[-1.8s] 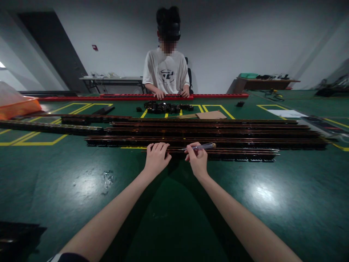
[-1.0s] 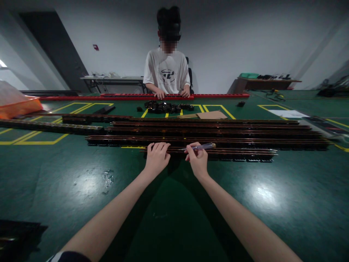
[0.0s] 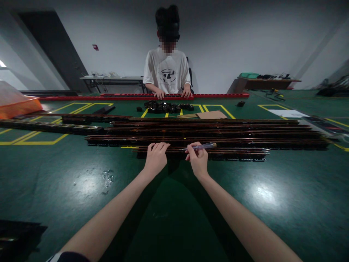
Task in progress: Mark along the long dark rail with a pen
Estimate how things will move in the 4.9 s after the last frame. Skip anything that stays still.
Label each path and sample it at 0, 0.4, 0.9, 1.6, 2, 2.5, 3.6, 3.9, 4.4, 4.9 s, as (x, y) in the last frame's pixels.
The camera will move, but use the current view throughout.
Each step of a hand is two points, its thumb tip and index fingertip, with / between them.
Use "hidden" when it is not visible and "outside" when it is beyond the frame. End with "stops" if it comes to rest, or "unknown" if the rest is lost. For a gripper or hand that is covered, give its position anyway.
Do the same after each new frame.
long dark rail with copper strips: (200, 154) (200, 154) (200, 154) (198, 154) (197, 154) (196, 153) (187, 153) stops
left hand: (161, 152)/(170, 145) (171, 153)/(170, 146) (171, 153)/(170, 146) (168, 152)/(170, 145) (168, 152)/(170, 147) (167, 152)/(169, 147) (160, 152)/(169, 146) (167, 154)/(170, 146) stops

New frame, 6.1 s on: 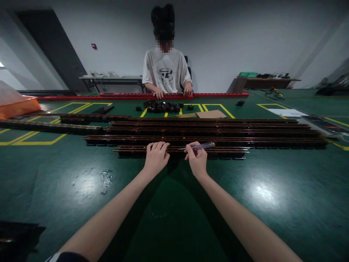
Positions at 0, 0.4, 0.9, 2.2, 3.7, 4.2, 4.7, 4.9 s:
long dark rail with copper strips: (181, 153) (177, 153) (173, 152) (173, 152) (171, 152) (170, 152) (165, 152) (162, 152)

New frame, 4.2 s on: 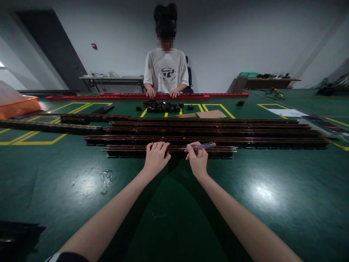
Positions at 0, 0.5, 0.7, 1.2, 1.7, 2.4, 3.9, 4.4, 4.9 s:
long dark rail with copper strips: (170, 152) (165, 152) (162, 152) (160, 151) (161, 151) (160, 152) (156, 151) stops

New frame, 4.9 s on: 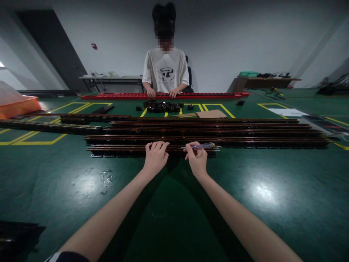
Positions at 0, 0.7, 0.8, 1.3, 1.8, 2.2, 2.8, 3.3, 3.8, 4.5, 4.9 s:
long dark rail with copper strips: (154, 151) (149, 151) (148, 151) (148, 151) (147, 151) (147, 151) (146, 152) (145, 152) (143, 152) (138, 152) (137, 152)

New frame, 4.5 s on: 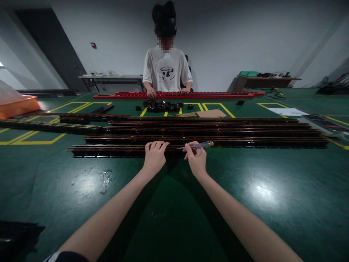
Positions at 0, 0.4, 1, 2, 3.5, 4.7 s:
long dark rail with copper strips: (137, 151) (137, 151) (137, 151) (137, 151) (134, 151) (130, 151)
left hand: (160, 151)/(168, 144) (160, 151)/(168, 145) (159, 151)/(168, 145) (171, 151)/(169, 145) (168, 151)/(169, 145) (163, 151)/(168, 144)

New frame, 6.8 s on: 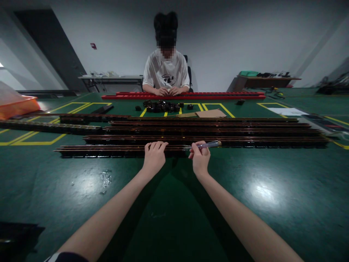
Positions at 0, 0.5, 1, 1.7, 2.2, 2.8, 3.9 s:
long dark rail with copper strips: (125, 151) (126, 151) (127, 151) (131, 152) (152, 151) (160, 151) (186, 151)
purple-grey pen: (206, 146) (211, 146) (195, 152) (179, 156) (187, 151) (184, 153) (184, 156)
left hand: (160, 151)/(167, 145) (160, 150)/(166, 143) (162, 150)/(165, 146) (168, 153)/(170, 146) (165, 153)/(169, 144) stops
right hand: (193, 143)/(193, 147) (199, 143)/(199, 147) (184, 144)/(181, 144) (175, 153)/(177, 151) (192, 152)/(187, 148) (188, 155)/(183, 149) (187, 156)/(183, 151)

